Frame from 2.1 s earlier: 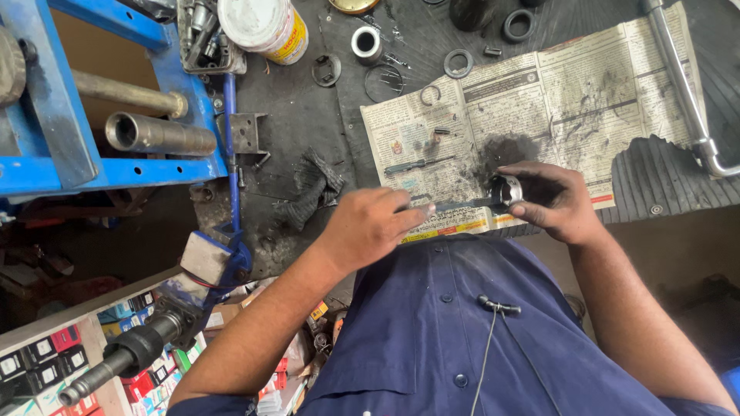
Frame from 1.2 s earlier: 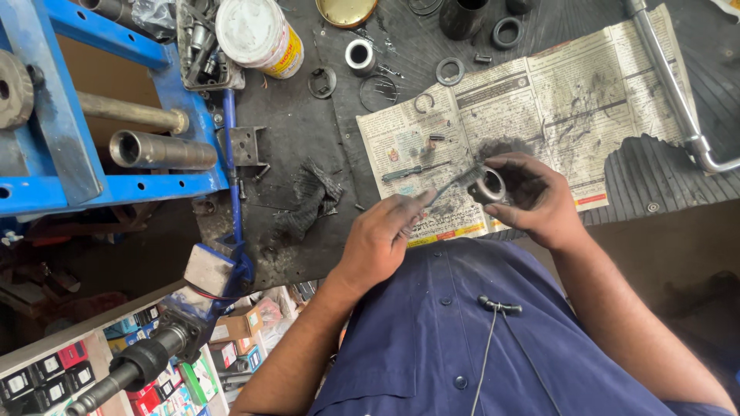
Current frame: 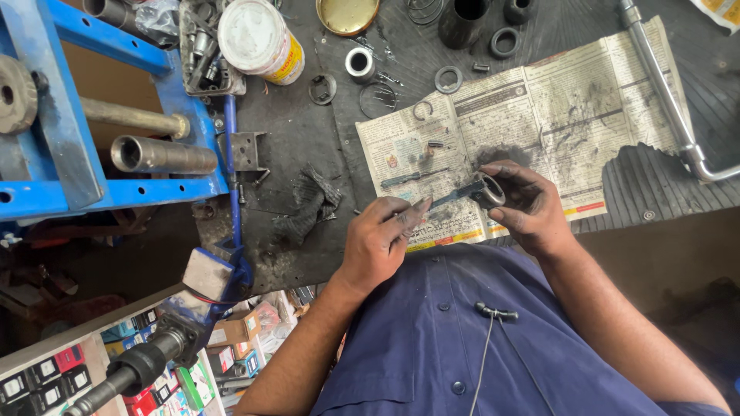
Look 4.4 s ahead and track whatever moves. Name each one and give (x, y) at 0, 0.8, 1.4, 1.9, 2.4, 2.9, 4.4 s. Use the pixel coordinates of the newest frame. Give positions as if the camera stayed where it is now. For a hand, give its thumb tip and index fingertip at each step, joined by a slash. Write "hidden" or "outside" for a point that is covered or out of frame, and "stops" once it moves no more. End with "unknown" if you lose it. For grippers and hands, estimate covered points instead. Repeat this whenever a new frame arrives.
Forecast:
blue toothbrush: (439, 202) (435, 198) (437, 207) (430, 216) (433, 206) (430, 215) (434, 202)
round toothed metal housing: (487, 192) (484, 193) (473, 197) stops
right hand: (496, 216)/(488, 171) (484, 220)/(481, 169) (475, 226)/(469, 172) (468, 222)/(471, 172) (465, 221)/(467, 178) (466, 220)/(472, 166) (471, 219)/(471, 176)

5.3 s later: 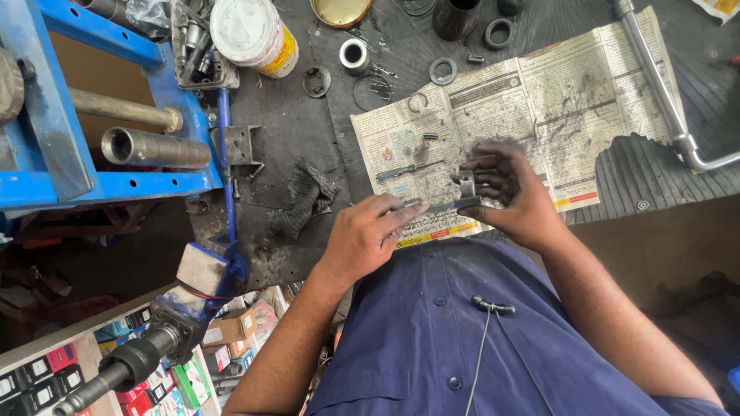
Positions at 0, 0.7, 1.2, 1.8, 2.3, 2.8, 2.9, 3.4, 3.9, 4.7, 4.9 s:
blue toothbrush: (432, 209) (426, 206) (369, 148) stops
round toothed metal housing: (466, 188) (471, 194) (494, 194) (498, 200) (480, 235) (443, 278) (438, 291) (443, 308) (425, 317) (415, 344) (406, 329)
dark gray rag: (302, 200) (302, 200) (302, 200) (314, 193) (274, 252) (381, 264) (375, 269) (335, 324) (387, 316) (363, 316) (376, 306)
left hand: (400, 227)/(425, 206) (403, 219)/(424, 198) (366, 175)/(360, 144) (320, 207)/(307, 195) (247, 249)/(254, 214) (382, 289)/(391, 258) (385, 307)/(393, 277) (389, 300)/(390, 260) (405, 326)/(420, 283) (393, 303)/(394, 274) (405, 316)/(410, 291)
right hand: (467, 212)/(477, 154) (469, 215)/(472, 172) (506, 221)/(495, 169) (520, 224)/(496, 173) (500, 266)/(484, 210) (437, 305)/(445, 258) (431, 316)/(442, 271) (434, 331)/(447, 287) (430, 333)/(431, 302) (410, 359)/(418, 322) (415, 347)/(401, 311)

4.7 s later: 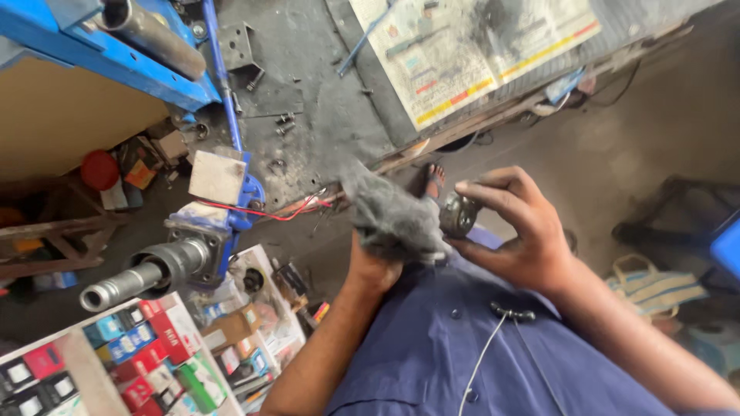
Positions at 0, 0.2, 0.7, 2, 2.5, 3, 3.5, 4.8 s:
round toothed metal housing: (458, 215) (443, 211) (452, 208) hidden hidden (462, 110) (453, 109) (451, 108)
dark gray rag: (393, 217) (408, 195) (425, 193) (479, 106) (478, 89) (470, 81) (464, 84) (458, 79)
left hand: (414, 219)/(408, 191) (430, 224)/(430, 197) (438, 206)/(439, 187) (458, 128)/(468, 100) (455, 123)/(455, 102) (450, 113)/(450, 82) (438, 110)/(435, 89) (440, 115)/(427, 106)
right hand: (454, 239)/(459, 184) (453, 235)/(437, 186) (459, 225)/(449, 208) (476, 120)/(465, 130) (468, 95)/(452, 111) (472, 101)/(457, 113) (469, 124)/(457, 118) (465, 119)/(452, 104)

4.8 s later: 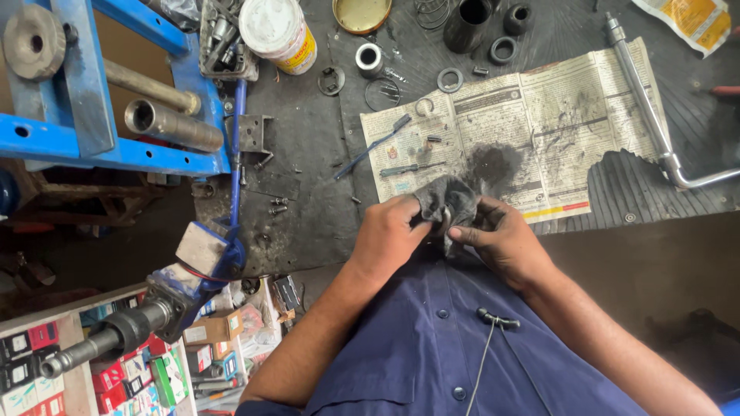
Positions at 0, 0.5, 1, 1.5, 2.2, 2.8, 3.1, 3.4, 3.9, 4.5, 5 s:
round toothed metal housing: (446, 216) (446, 223) (467, 233) (454, 214) (461, 217) hidden hidden hidden (464, 219) hidden hidden
dark gray rag: (446, 208) (457, 214) (448, 216) (468, 200) (453, 222) (448, 221) (452, 222) (458, 225) (446, 224) (457, 224) (459, 233)
left hand: (433, 221)/(422, 211) (432, 225)/(427, 217) (441, 227)/(449, 207) (433, 215)/(444, 193) (444, 229)/(450, 205) (442, 227)/(446, 205) (446, 232)/(455, 211) (447, 232)/(457, 212) (433, 227)/(438, 208) (445, 235)/(438, 208) (445, 249)/(446, 220)
right hand: (457, 230)/(452, 208) (458, 223)/(451, 212) (493, 236)/(463, 204) (489, 206)/(490, 193) (472, 232)/(462, 205) (463, 233)/(451, 226) (462, 228)/(450, 225) (461, 228)/(452, 222) (473, 249)/(463, 210) (467, 235)/(459, 226) (473, 237)/(458, 227)

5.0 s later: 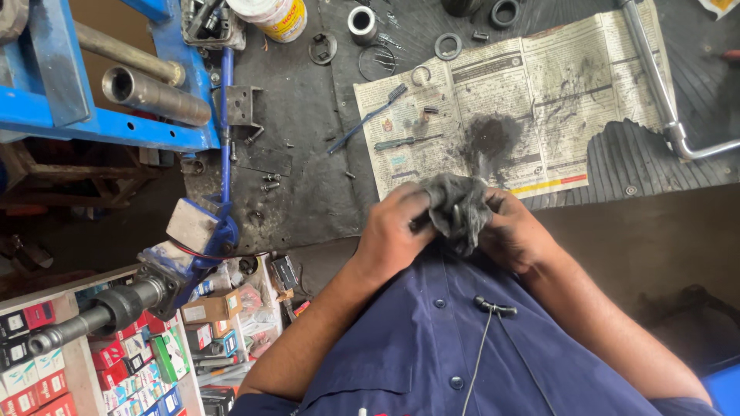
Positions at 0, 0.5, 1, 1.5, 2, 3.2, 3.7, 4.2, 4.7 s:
round toothed metal housing: hidden (457, 225) (456, 203) (450, 205) hidden (407, 245) (376, 255) (385, 246) (351, 250)
dark gray rag: (456, 209) (444, 209) (457, 207) (449, 209) (435, 220) (444, 245) (482, 257) (428, 249) (434, 259)
left hand: (441, 225)/(442, 196) (413, 200)/(417, 192) (439, 215)/(442, 191) (434, 215)/(438, 199) (409, 234)/(417, 209) (400, 248)/(420, 224) (352, 272)/(395, 231) (380, 276)/(392, 226) (323, 263)/(372, 227)
right hand: (470, 213)/(455, 203) (475, 235)/(459, 199) (464, 230)/(461, 206) (459, 219)/(445, 210) (442, 224)/(434, 212) (418, 267)/(424, 255) (444, 275)/(450, 256) (402, 286)/(401, 263) (448, 280)/(447, 262)

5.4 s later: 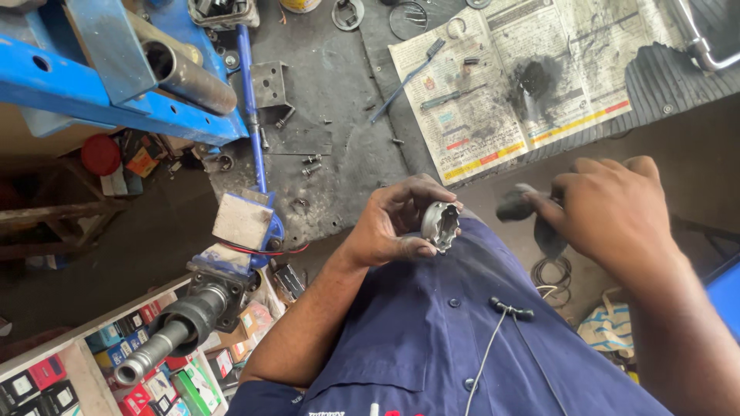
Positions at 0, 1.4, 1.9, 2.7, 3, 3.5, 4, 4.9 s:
round toothed metal housing: (441, 224) (502, 149) (483, 150) (481, 142) (481, 142) (476, 145) (474, 139) (486, 129)
dark gray rag: (534, 217) (506, 181) (493, 179) (485, 175) (481, 171) (486, 155) (482, 155) (510, 129)
left hand: (431, 255)/(448, 198) (512, 172)/(500, 123) (490, 174)/(478, 120) (494, 168)/(479, 118) (473, 167)/(486, 133) (472, 160)/(475, 123) (485, 162)/(469, 117) (502, 155)/(494, 97)
right hand: (536, 205)/(566, 207) (513, 184)/(511, 162) (498, 154)/(489, 170) (493, 165)/(482, 171) (492, 155)/(485, 167) (504, 167)/(494, 157) (493, 166)/(489, 148) (543, 122)/(495, 115)

